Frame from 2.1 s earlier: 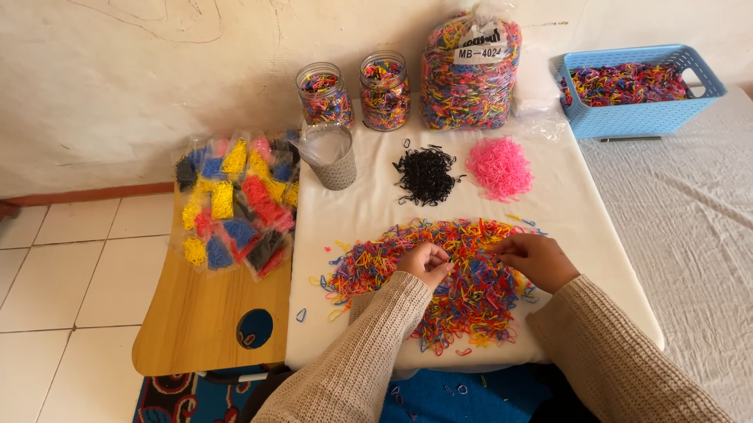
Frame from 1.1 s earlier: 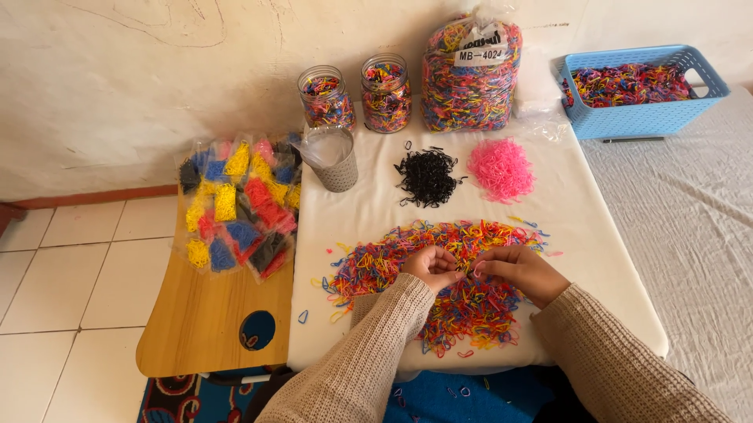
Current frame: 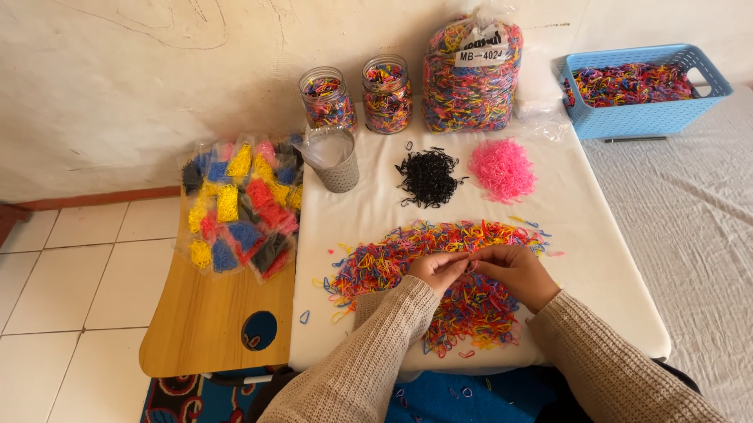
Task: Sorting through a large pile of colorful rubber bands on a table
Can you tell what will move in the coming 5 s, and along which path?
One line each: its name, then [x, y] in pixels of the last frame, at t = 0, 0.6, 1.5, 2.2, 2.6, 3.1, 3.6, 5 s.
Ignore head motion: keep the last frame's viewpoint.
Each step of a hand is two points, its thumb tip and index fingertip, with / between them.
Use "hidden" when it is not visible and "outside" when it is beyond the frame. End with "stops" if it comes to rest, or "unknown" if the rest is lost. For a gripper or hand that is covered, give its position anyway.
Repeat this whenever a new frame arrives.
left hand: [465, 268]/[469, 261] [463, 266]/[462, 258] [443, 284]/[443, 288] [459, 277]/[463, 275] [462, 270]/[461, 264] [473, 280]/[483, 268] [468, 302]/[464, 291] [456, 324]/[469, 292]
right hand: [470, 263]/[466, 259] [473, 264]/[467, 257] [498, 268]/[491, 266] [486, 264]/[485, 263] [490, 267]/[479, 265] [486, 264]/[473, 269] [505, 232]/[497, 230] [466, 164]/[458, 149]

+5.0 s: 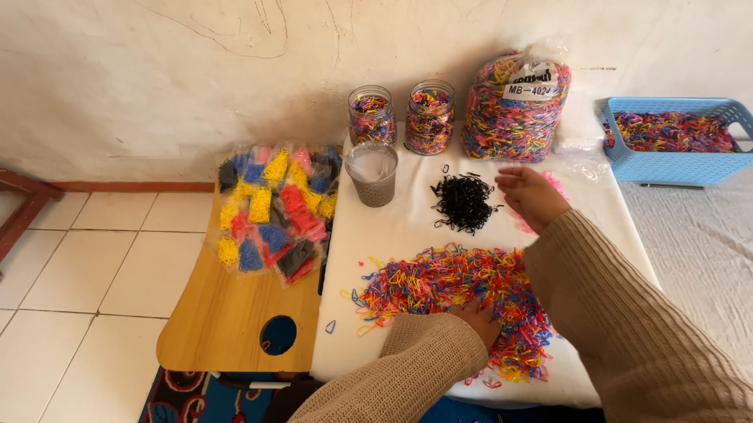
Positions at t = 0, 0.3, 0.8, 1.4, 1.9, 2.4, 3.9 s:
left hand: [484, 354]/[498, 322] [487, 349]/[493, 327] [480, 335]/[483, 301] [466, 317]/[472, 309] [456, 304]/[453, 307] [453, 296]/[454, 293] [441, 322]/[451, 306]
right hand: [507, 194]/[499, 178] [514, 278]/[511, 255] [538, 348]/[521, 319] [507, 325]/[498, 300] [583, 286]/[569, 264] [576, 292]/[581, 264] [486, 275]/[484, 267]

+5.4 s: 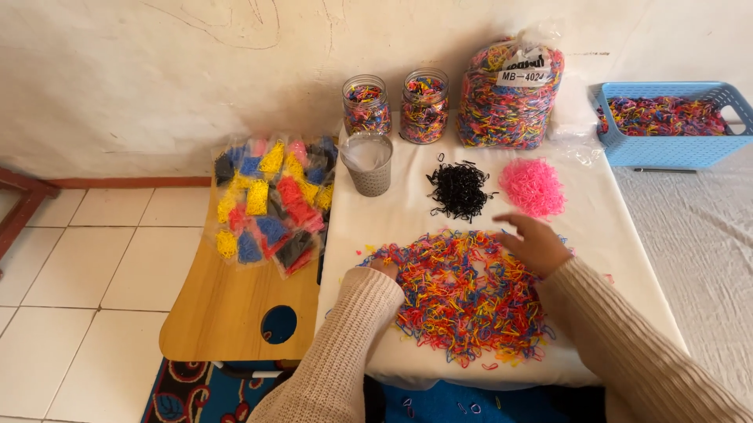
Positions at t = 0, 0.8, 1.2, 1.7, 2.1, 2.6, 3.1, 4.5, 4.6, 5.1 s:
left hand: [397, 282]/[390, 277] [399, 283]/[410, 260] [400, 283]/[407, 257] [420, 321]/[416, 311] [411, 311]/[415, 283] [419, 297]/[423, 286] [448, 336]/[455, 326] [466, 286]/[462, 255] [457, 293]/[455, 266] [433, 314]/[445, 285]
right hand: [494, 237]/[495, 218] [464, 309]/[461, 289] [475, 321]/[466, 291] [425, 313]/[414, 282] [488, 300]/[478, 283] [525, 321]/[523, 286] [551, 257]/[547, 246] [470, 265]/[472, 252] [471, 289]/[466, 267] [570, 263]/[587, 266]

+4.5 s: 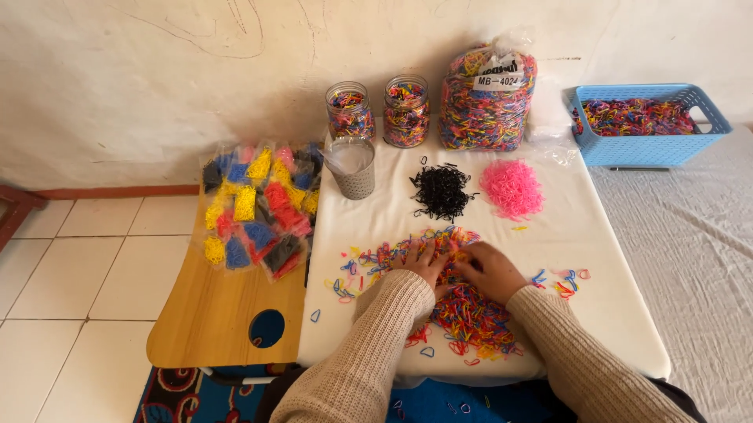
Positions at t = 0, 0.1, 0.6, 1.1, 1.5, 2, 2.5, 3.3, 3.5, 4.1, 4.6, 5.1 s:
left hand: [450, 286]/[447, 256] [441, 293]/[440, 266] [419, 315]/[430, 285] [442, 294]/[434, 279] [445, 272]/[433, 284] [449, 274]/[447, 271] [449, 276]/[448, 270] [456, 272]/[453, 270] [456, 271]/[454, 269] [461, 270]/[458, 266] [461, 272]/[459, 267] [462, 276]/[456, 270]
right hand: [454, 265]/[456, 253] [455, 288]/[451, 267] [553, 261]/[569, 264] [491, 276]/[481, 274] [497, 273]/[492, 267] [493, 292]/[485, 283] [466, 262]/[468, 257] [477, 264]/[468, 266] [476, 264]/[467, 265] [472, 274]/[468, 267] [479, 268]/[474, 261] [465, 275]/[460, 267]

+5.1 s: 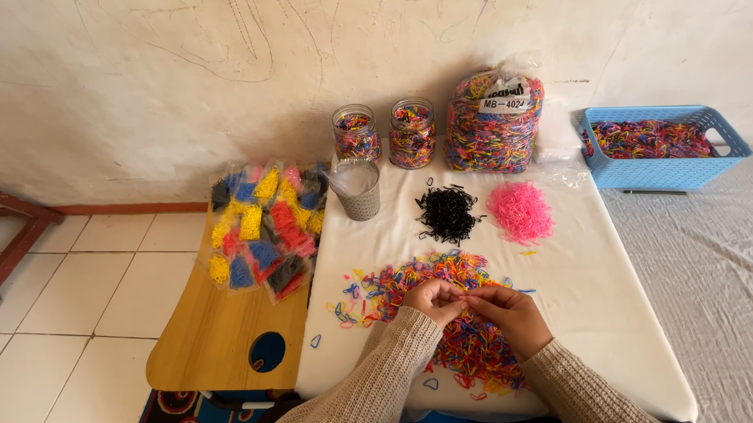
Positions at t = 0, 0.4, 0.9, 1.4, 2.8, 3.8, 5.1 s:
left hand: [469, 304]/[463, 297] [468, 301]/[460, 297] [469, 303]/[462, 298] [444, 301]/[455, 298] [489, 309]/[480, 303] [462, 304]/[471, 293] [473, 289]/[473, 286]
right hand: [472, 302]/[467, 294] [490, 290]/[484, 283] [477, 299]/[471, 298] [504, 284]/[498, 282] [524, 283]/[513, 281] [513, 282]/[507, 282] [505, 274]/[503, 277]

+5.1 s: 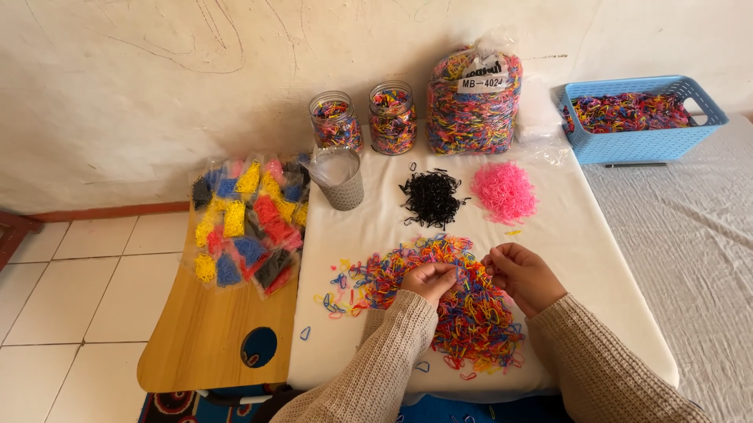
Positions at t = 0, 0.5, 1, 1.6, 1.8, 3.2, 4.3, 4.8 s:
left hand: [458, 272]/[458, 269] [462, 271]/[461, 266] [455, 271]/[455, 263] [453, 263]/[452, 257] [450, 262]/[449, 257] [459, 365]/[449, 329] [455, 366]/[449, 332] [456, 368]/[445, 336]
right hand: [489, 255]/[488, 258] [468, 272]/[454, 279] [463, 276]/[460, 281] [468, 274]/[465, 275] [473, 273]/[468, 273] [547, 223]/[539, 210] [518, 213]/[519, 213] [526, 230]/[521, 228]

